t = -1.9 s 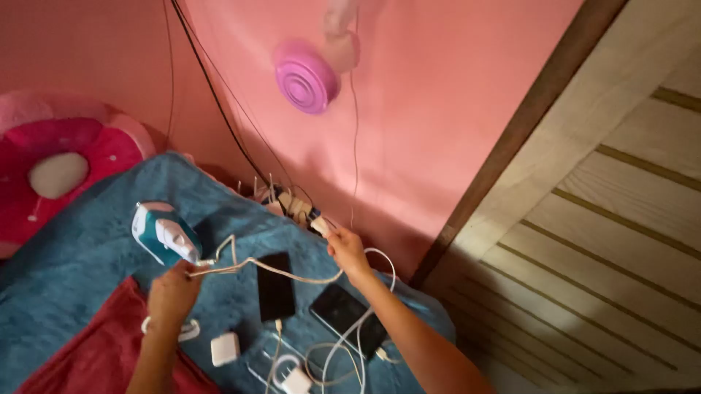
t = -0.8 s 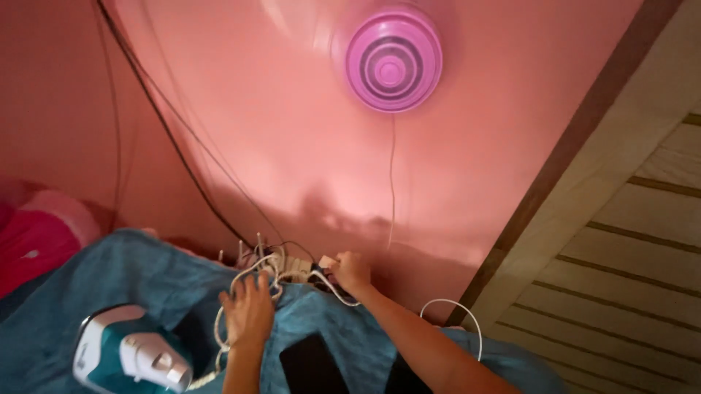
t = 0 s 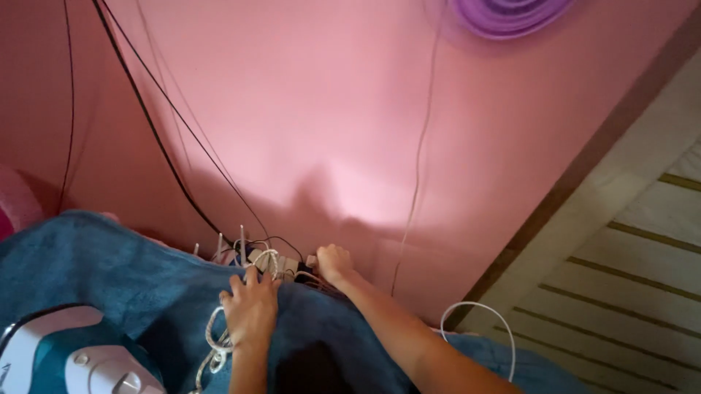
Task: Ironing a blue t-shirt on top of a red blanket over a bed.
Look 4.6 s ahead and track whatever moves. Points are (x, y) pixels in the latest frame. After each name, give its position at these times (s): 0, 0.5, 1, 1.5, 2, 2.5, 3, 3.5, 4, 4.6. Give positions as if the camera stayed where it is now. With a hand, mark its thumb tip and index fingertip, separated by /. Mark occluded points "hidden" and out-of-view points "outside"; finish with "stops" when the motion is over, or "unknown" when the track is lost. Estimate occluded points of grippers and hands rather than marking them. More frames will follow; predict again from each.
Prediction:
braided iron cord with plug: (235, 301) (220, 292) (232, 295) (225, 298) (229, 294) (227, 298) (235, 307) (241, 331) (253, 328) (247, 322)
left hand: (277, 282)/(262, 279) (260, 242)/(252, 251) (294, 242)/(282, 249) (277, 239)/(270, 244) (280, 239)/(278, 237) (283, 235)/(274, 249) (314, 275)/(303, 275) (309, 302)/(304, 313) (318, 294)/(317, 307) (317, 286)/(313, 298)
right hand: (314, 260)/(320, 261) (309, 252)/(310, 249) (304, 269)/(308, 261) (306, 273)/(310, 267) (304, 267)/(311, 260) (308, 270)/(316, 263) (308, 273)/(314, 268) (308, 271)/(313, 269) (304, 286)/(306, 276) (290, 291)/(291, 285)

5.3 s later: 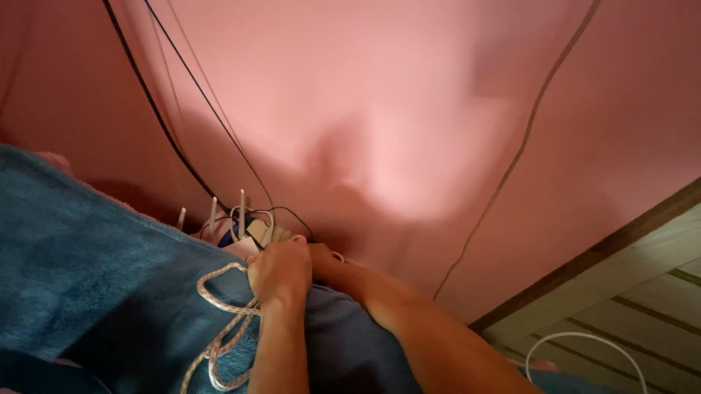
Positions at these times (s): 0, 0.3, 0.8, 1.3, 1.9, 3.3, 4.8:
braided iron cord with plug: (232, 309) (233, 306) (271, 272) (266, 332) outside outside outside
left hand: (296, 239)/(292, 258) (303, 236)/(293, 250) (291, 330)/(284, 335) (201, 366)/(161, 368) outside outside outside
right hand: (320, 259)/(316, 249) (313, 243)/(306, 231) (295, 255)/(283, 237) (283, 343)/(265, 353) outside outside (332, 338)/(313, 322)

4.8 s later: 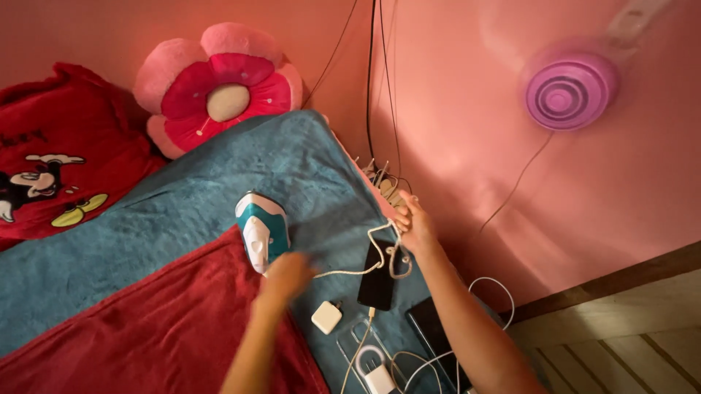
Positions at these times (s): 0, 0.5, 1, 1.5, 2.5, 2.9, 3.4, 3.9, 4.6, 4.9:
braided iron cord with plug: (378, 250) (388, 259) (367, 254) (376, 275) (406, 250) (371, 254) (371, 260) (370, 262) (376, 257) (379, 256)
left hand: (315, 269)/(309, 267) (356, 286)/(351, 282) (377, 242)/(360, 203) (413, 292)/(411, 296) (448, 193)/(443, 186) (445, 221)/(430, 226) (447, 223)/(441, 225) (449, 221)/(441, 224) (438, 188)/(425, 183) (444, 191)/(426, 178)
right hand: (410, 198)/(402, 190) (429, 175)/(420, 175) (387, 193)/(379, 194) (452, 208)/(450, 211) (440, 192)/(441, 199) (431, 212)/(440, 216) (425, 220)/(433, 218) (432, 229)/(432, 225) (424, 219)/(425, 217) (430, 226)/(429, 224)

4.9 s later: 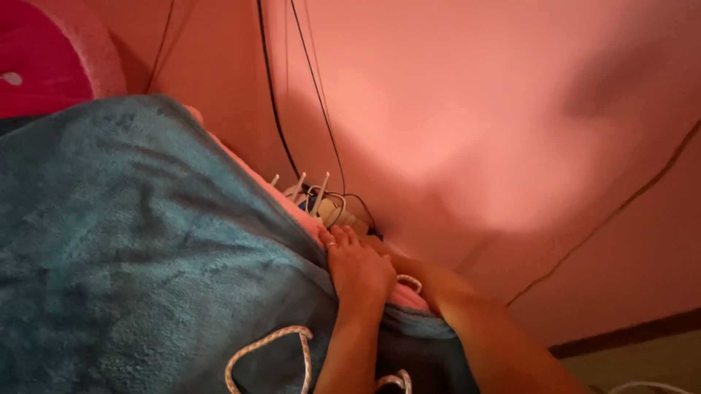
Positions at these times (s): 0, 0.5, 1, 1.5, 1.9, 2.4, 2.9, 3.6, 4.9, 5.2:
braided iron cord with plug: (301, 334) (289, 327) (322, 337) (307, 313) (271, 310) (259, 316) (200, 377) (193, 363) stops
left hand: (384, 257)/(352, 232) (366, 256)/(348, 250) (352, 295)/(333, 269) (321, 391)/(303, 364) outside outside outside outside unknown
right hand: (364, 268)/(363, 262) (352, 247)/(351, 243) (350, 252)/(349, 247) (328, 303)/(327, 280) (285, 369)/(281, 346) (242, 378)/(235, 365) (257, 372)/(247, 353) outside outside outside

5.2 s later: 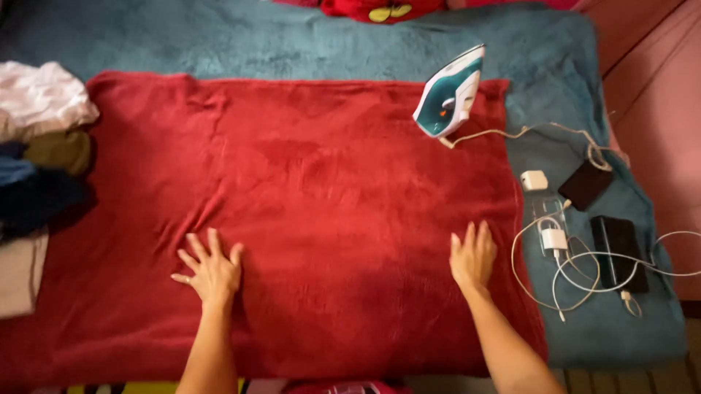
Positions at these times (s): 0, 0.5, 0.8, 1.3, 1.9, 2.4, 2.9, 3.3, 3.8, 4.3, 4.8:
blue printed t-shirt: (38, 197) (38, 197) (38, 197) outside outside (197, 159) (304, 192) (301, 167) (307, 161) (326, 166) (321, 177)
left hand: (244, 244)/(214, 225) (255, 258)/(246, 230) (162, 257)/(143, 236) (22, 201)/(11, 193) outside (44, 155)/(29, 142) (100, 129)/(114, 116) (199, 176)/(180, 164) (205, 210)/(190, 208) (193, 202)/(188, 208) (185, 229)/(175, 225)
right hand: (453, 236)/(472, 222) (325, 238)/(325, 213) (365, 199)/(377, 181) (93, 172)/(101, 173) (74, 115)/(71, 115) (326, 90)/(327, 83) (492, 129)/(486, 127) (404, 175)/(427, 170) (416, 197)/(415, 203) (461, 209)/(455, 213) (445, 250)/(449, 244)

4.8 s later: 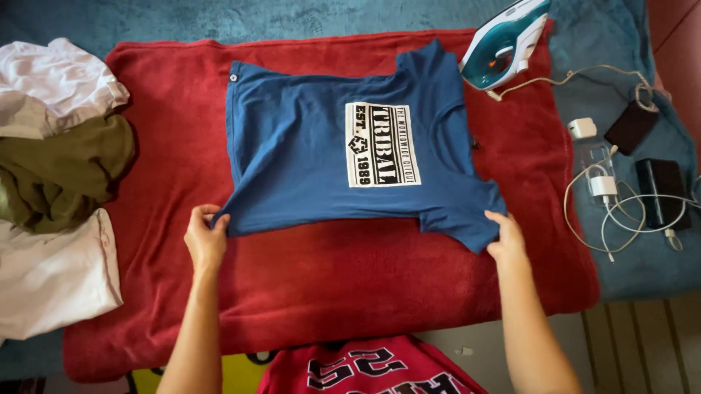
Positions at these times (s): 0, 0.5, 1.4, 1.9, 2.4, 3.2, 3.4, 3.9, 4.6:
blue printed t-shirt: (356, 148) (355, 166) (350, 183) (349, 175) (351, 165) (347, 148) (348, 149) (347, 134) (347, 134)
left hand: (227, 216)/(215, 212) (228, 238)/(223, 238) (228, 195)/(221, 200) (227, 145)/(222, 148) (238, 91)/(231, 96) (238, 67)/(242, 74) (242, 74)/(244, 79) (293, 91)/(289, 72) (316, 126)/(310, 99)
right hand: (486, 213)/(487, 206) (488, 221)/(483, 220) (495, 196)/(490, 206) (476, 139)/(479, 132) (461, 110)/(467, 108) (406, 74)/(406, 69) (418, 74)/(414, 67) (369, 97)/(371, 77) (355, 124)/(358, 98)

